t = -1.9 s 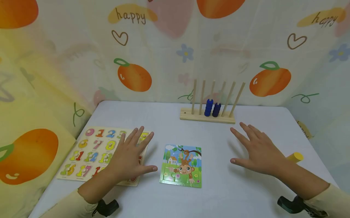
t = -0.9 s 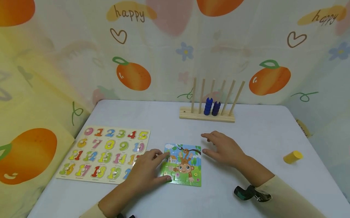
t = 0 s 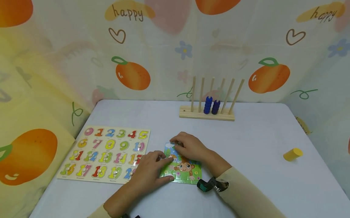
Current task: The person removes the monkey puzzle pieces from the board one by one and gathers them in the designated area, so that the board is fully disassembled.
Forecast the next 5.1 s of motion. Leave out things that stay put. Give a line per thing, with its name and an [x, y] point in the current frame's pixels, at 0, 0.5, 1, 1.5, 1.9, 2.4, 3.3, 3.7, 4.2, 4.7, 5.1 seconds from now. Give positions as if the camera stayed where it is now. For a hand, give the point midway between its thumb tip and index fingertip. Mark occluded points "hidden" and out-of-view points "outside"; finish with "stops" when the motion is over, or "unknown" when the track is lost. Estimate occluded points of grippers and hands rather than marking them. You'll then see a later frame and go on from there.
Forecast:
jigsaw corner piece with cloud and leaves: [170, 149] [170, 149] [170, 149] [172, 149] [171, 149] [175, 149] [190, 141] [205, 145] stops
right hand: [169, 144] [169, 146] [169, 147] [170, 147] [167, 146] [168, 143] [185, 133] [200, 137] [203, 140] stops

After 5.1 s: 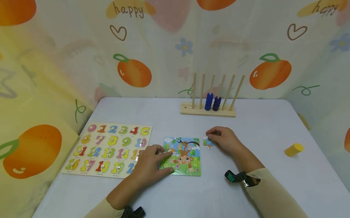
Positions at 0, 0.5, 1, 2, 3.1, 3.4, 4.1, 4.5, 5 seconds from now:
left hand: [170, 160] [176, 159] [180, 159] stops
right hand: [204, 135] [204, 134] [203, 133] [177, 137] [175, 145] [175, 145] [179, 145] [177, 144] [175, 144]

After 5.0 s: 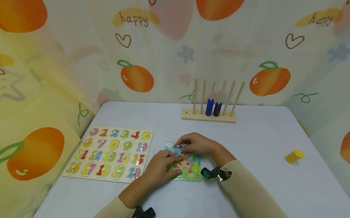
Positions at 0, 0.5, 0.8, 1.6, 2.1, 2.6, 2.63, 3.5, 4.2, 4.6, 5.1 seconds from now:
jigsaw edge piece with branch and monkey feet: [182, 148] [181, 147] [182, 145] [196, 141] [202, 142] [209, 143] [210, 143] [220, 146] [222, 147] stops
right hand: [176, 148] [175, 145] [175, 143] [191, 139] [198, 139] [204, 141] [205, 141] [215, 142] [218, 144] [218, 144] [220, 142]

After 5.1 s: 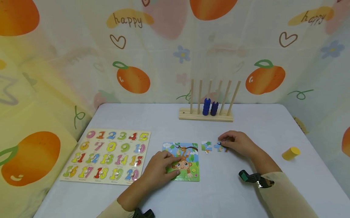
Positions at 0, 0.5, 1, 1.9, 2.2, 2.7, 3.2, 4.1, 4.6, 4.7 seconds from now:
left hand: [178, 165] [182, 164] [186, 165] stops
right hand: [217, 141] [219, 137] [218, 137] [189, 138] [183, 143] [184, 149] stops

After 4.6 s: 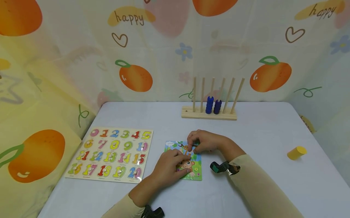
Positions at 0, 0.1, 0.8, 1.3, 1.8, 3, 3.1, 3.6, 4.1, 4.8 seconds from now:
jigsaw corner piece with branch tip: [194, 147] [194, 146] [193, 146] [194, 144] [203, 144] [240, 146] stops
right hand: [189, 151] [188, 149] [186, 148] [186, 144] [196, 141] [230, 142] [231, 142] stops

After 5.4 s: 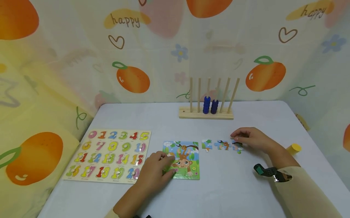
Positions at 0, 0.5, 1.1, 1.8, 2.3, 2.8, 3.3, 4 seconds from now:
left hand: [173, 164] [164, 162] stops
right hand: [229, 138] [217, 134] [190, 139] [168, 153] [169, 155] [169, 156] [171, 155] [172, 156]

